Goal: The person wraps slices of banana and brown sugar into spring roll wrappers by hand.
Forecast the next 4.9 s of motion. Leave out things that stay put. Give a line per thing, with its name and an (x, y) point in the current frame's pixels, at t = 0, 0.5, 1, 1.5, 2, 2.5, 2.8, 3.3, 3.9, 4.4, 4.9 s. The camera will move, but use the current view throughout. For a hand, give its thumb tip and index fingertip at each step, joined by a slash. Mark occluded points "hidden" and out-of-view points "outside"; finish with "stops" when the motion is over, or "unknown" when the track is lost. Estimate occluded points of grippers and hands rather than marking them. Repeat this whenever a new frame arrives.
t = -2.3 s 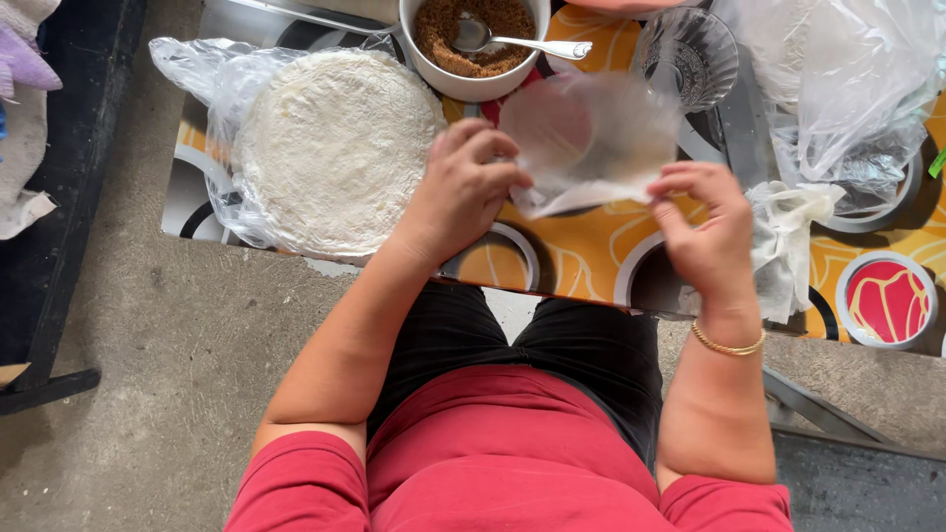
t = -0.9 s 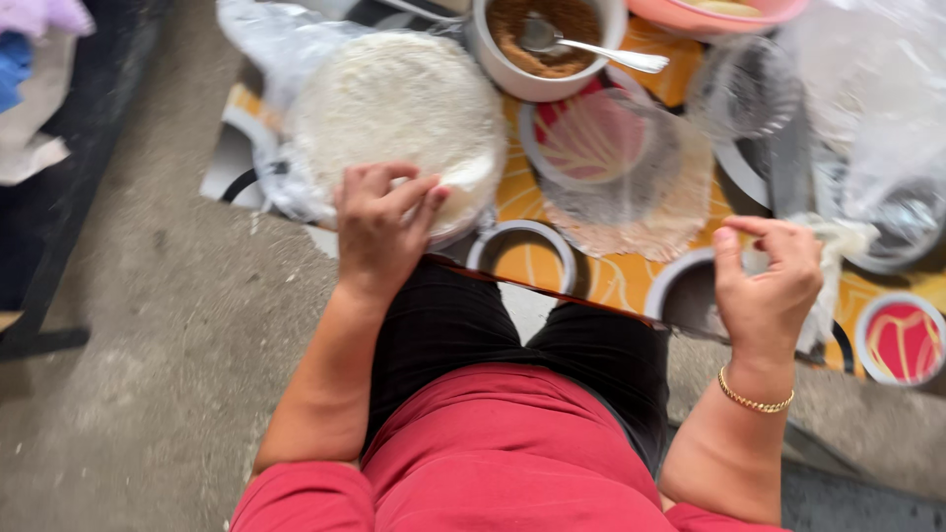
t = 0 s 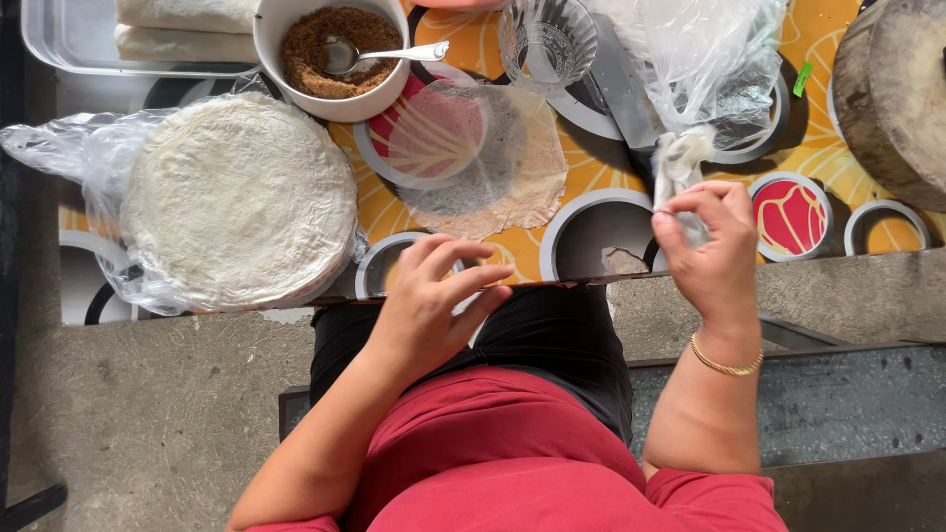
white spring roll wrapper: (680, 177) (571, 285) (510, 203) (487, 195) (486, 225) (475, 237) stops
metal spoon: (383, 55) (383, 55) (383, 55) (383, 55) (383, 55) (383, 55) (356, 58) (334, 61) (381, 68) (449, 77) (532, 214)
left hand: (506, 293)/(510, 267) (560, 245)/(573, 225) (465, 178)/(451, 118) (431, 242)/(447, 225) (431, 285)/(437, 274) (436, 300)/(459, 260) (441, 299)/(461, 260) (442, 304)/(458, 254) (444, 304)/(453, 253) (441, 293)/(448, 274) (438, 296)/(447, 280)
right hand: (659, 214)/(669, 212) (634, 202)/(644, 190) (570, 195)/(563, 129) (545, 255)/(537, 246) (536, 283)/(529, 273) (428, 97)/(455, 48) (394, 39)/(391, 34) (388, 75)/(359, 59) (430, 58)/(417, 58) (518, 75)/(502, 72) (594, 220)/(585, 213)

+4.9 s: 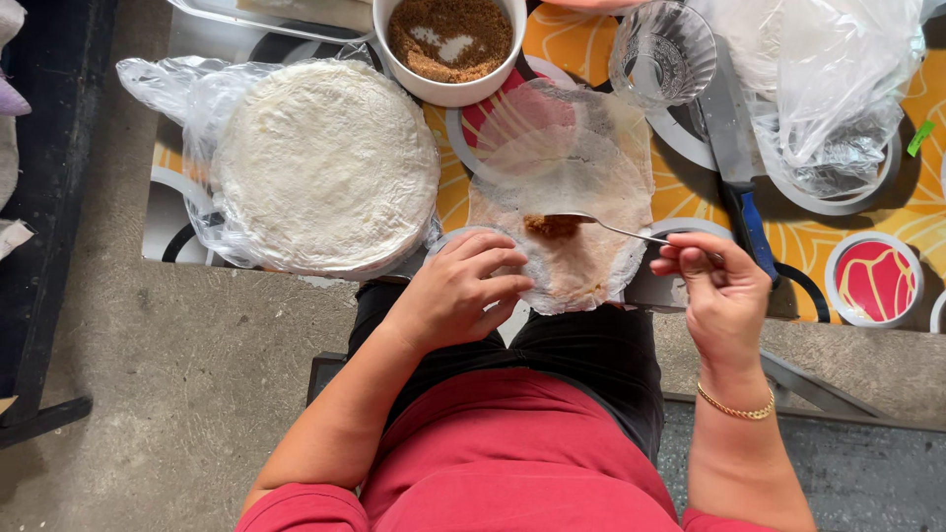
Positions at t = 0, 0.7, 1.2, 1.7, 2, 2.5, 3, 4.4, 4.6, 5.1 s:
metal spoon: (621, 232) (528, 43) (526, 42) (602, 222) (569, 107) (507, 14) stops
peeled banana slice: hidden hidden hidden hidden hidden hidden hidden outside (575, 159) (554, 210)
left hand: (514, 302)/(527, 288) (525, 307)/(542, 287) (528, 308)/(536, 292) (523, 306)/(530, 298) (523, 309)/(529, 301) (528, 230)/(534, 194) outside outside (583, 183)/(612, 148) (546, 230)/(569, 201)
right hand: (687, 248)/(677, 239) (591, 49)/(577, 43) (604, 32)/(585, 31) (665, 228)/(660, 225) (644, 137)/(630, 117) (656, 178)/(656, 159) (718, 240)/(745, 230) (723, 227)/(748, 213) (734, 225)/(758, 210) (732, 229)/(756, 216)

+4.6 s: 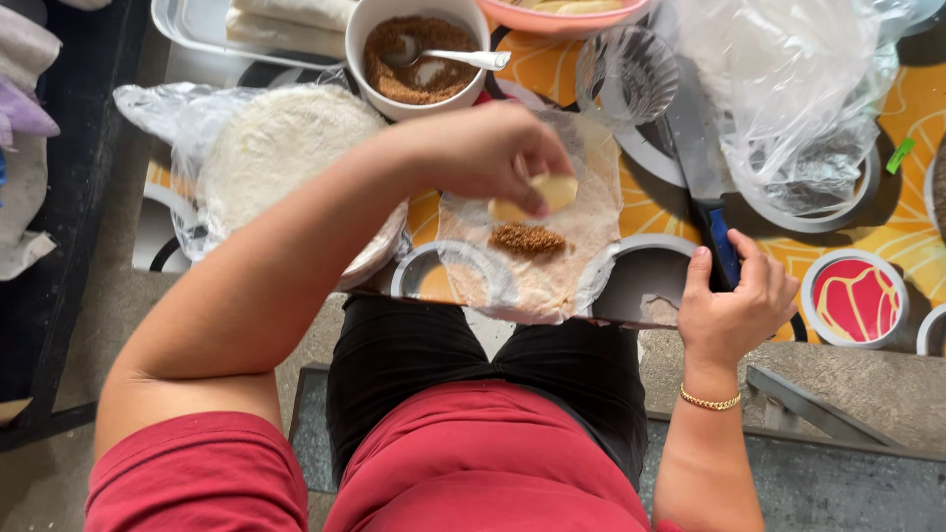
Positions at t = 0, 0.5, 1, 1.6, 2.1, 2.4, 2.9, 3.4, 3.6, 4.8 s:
blue-handled kitchen knife: (705, 189) (705, 189) (705, 189) (705, 189) (705, 189) (702, 210) (720, 247) (718, 207) (677, 149) (707, 189)
peeled banana slice: (538, 195) (525, 243) (523, 237) (503, 254) stops
peeled banana slice: hidden hidden hidden hidden hidden hidden outside (581, 7) (589, 1) (503, 54)
left hand: (541, 219)/(571, 185) (514, 263)/(537, 234) (511, 236)/(525, 228) outside outside outside outside (586, 10)/(594, 1) outside (516, 69)/(526, 53)
right hand: (704, 258)/(726, 244) (702, 261)/(725, 249) (708, 255)/(730, 241) (694, 270)/(722, 258) (681, 268)/(720, 253) (685, 271)/(721, 258) (728, 315)/(745, 310) (747, 292)/(751, 254) (710, 226)/(717, 190) (753, 246)/(721, 240)

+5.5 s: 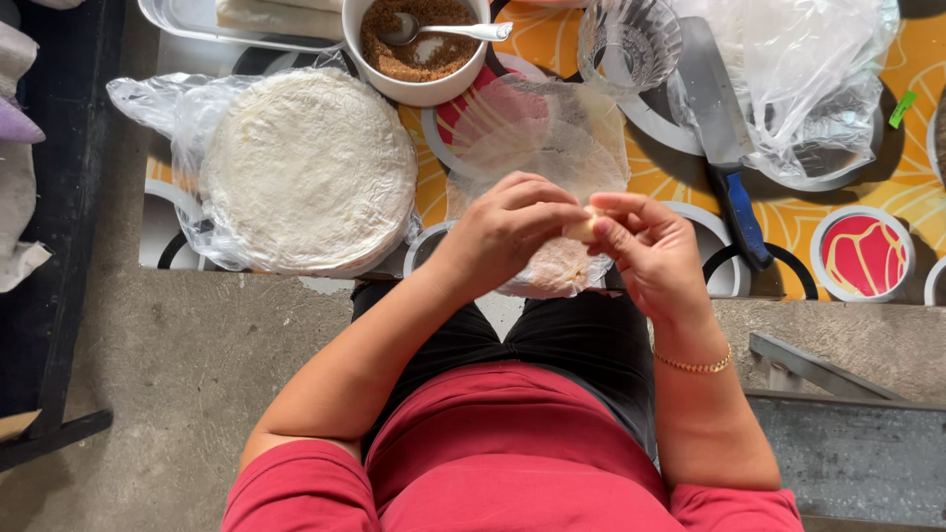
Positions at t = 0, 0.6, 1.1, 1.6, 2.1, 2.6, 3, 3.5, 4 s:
white spring roll wrapper: (553, 263) (553, 263) (553, 263) (534, 243) (537, 203) (540, 202) (538, 212) (537, 193) (513, 190)
left hand: (563, 230)/(582, 209) (499, 226)/(509, 201) (494, 253)/(494, 199) (485, 277)/(488, 265) (486, 202)/(501, 172) (518, 235)/(534, 219) (522, 224)/(533, 200) (526, 186)/(529, 178) (511, 150)/(510, 143)
right hand: (605, 220)/(598, 197) (581, 222)/(578, 201) (591, 228)/(602, 209) (577, 274)/(577, 264) (580, 193)/(581, 178) (554, 236)/(552, 208) (545, 232)/(546, 209) (551, 186)/(546, 177) (525, 191)/(521, 176)

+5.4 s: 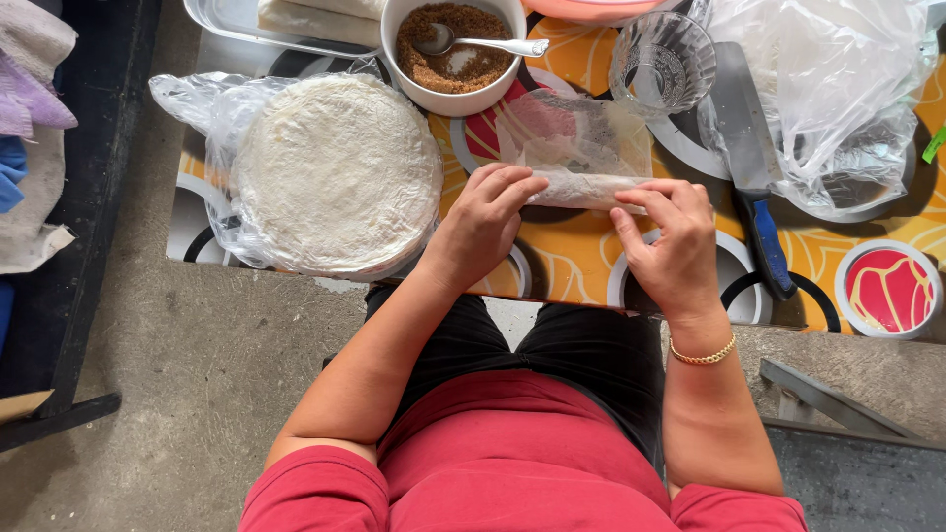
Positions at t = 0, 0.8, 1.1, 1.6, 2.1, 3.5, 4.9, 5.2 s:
thin translucent spring roll wrapper: (573, 155) (580, 146) (584, 137) (546, 139) (590, 152) (573, 200) (568, 192) (570, 193)
white spring roll wrapper: (576, 189) (552, 182) (523, 182) (546, 184) (588, 187) (574, 235) (565, 211) (569, 211)
left hand: (518, 210)/(541, 177) (467, 149)/(454, 141) (484, 183)/(458, 169) (515, 177)/(510, 158) (538, 207)/(548, 159) (520, 259)/(542, 217) (515, 194)/(544, 169) (533, 213)/(558, 165)
right hand: (615, 212)/(621, 199) (505, 147)/(485, 139) (490, 141)/(480, 138) (538, 144)/(531, 133) (629, 216)/(628, 193) (611, 256)/(607, 240) (614, 200)/(596, 194) (615, 203)/(596, 194)

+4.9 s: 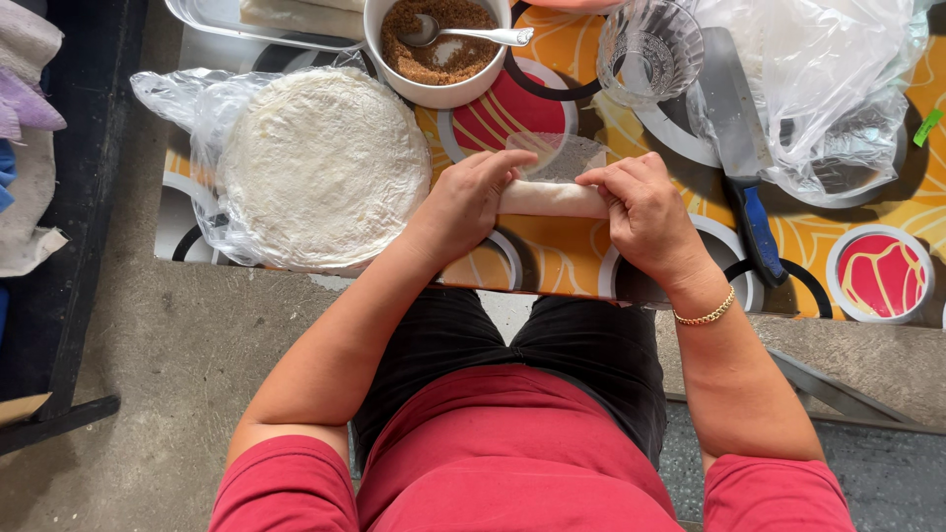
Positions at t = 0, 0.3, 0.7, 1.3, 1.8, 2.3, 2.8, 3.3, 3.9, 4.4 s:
thin translucent spring roll wrapper: (554, 180) (557, 181) (557, 179) (555, 219) (555, 218) (532, 215) (544, 218) (565, 194) (559, 173) (555, 154)
white spring roll wrapper: (553, 199) (557, 200) (557, 197) (559, 237) (559, 236) (538, 233) (545, 233) (565, 197) (559, 173) (555, 154)
left hand: (501, 184)/(530, 157) (520, 202)/(544, 152) (519, 205)/(537, 180) (527, 257)/(533, 215) (524, 253)/(527, 219) (525, 258)/(526, 217) (514, 257)/(525, 216) (523, 190)/(521, 175) (540, 203)/(544, 159) (543, 158)/(554, 130)
right hand: (603, 188)/(584, 182) (604, 190)/(585, 182) (586, 208)/(590, 180) (593, 223)/(604, 179) (610, 133)/(636, 73) (538, 259)/(539, 169) (550, 248)/(564, 162) (611, 192)/(607, 182) (579, 192)/(574, 165) (574, 172)/(566, 153)

